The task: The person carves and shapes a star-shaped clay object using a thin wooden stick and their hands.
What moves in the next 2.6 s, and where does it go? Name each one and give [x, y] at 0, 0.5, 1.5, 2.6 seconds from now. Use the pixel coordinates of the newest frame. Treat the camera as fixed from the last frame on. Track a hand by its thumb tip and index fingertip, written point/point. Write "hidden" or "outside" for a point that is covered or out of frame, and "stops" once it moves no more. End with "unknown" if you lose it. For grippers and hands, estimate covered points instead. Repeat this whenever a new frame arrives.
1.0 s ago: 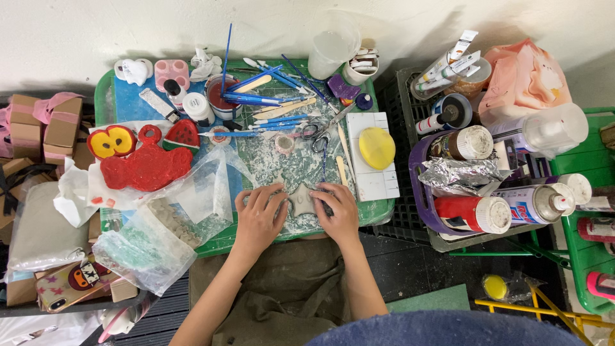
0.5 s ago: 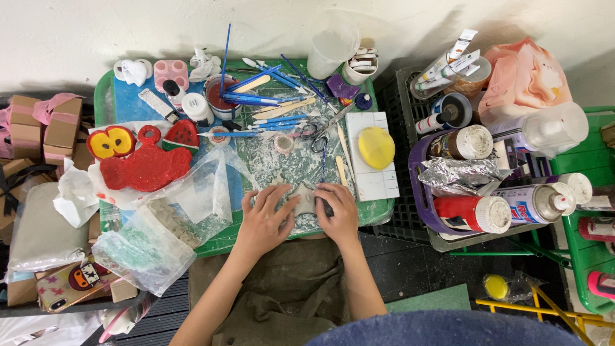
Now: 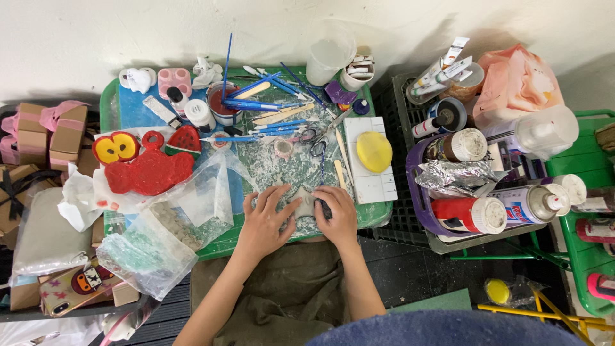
left hand: [292, 216]/[299, 201] [296, 218]/[298, 200] [287, 208]/[288, 201] [302, 194]/[302, 189]

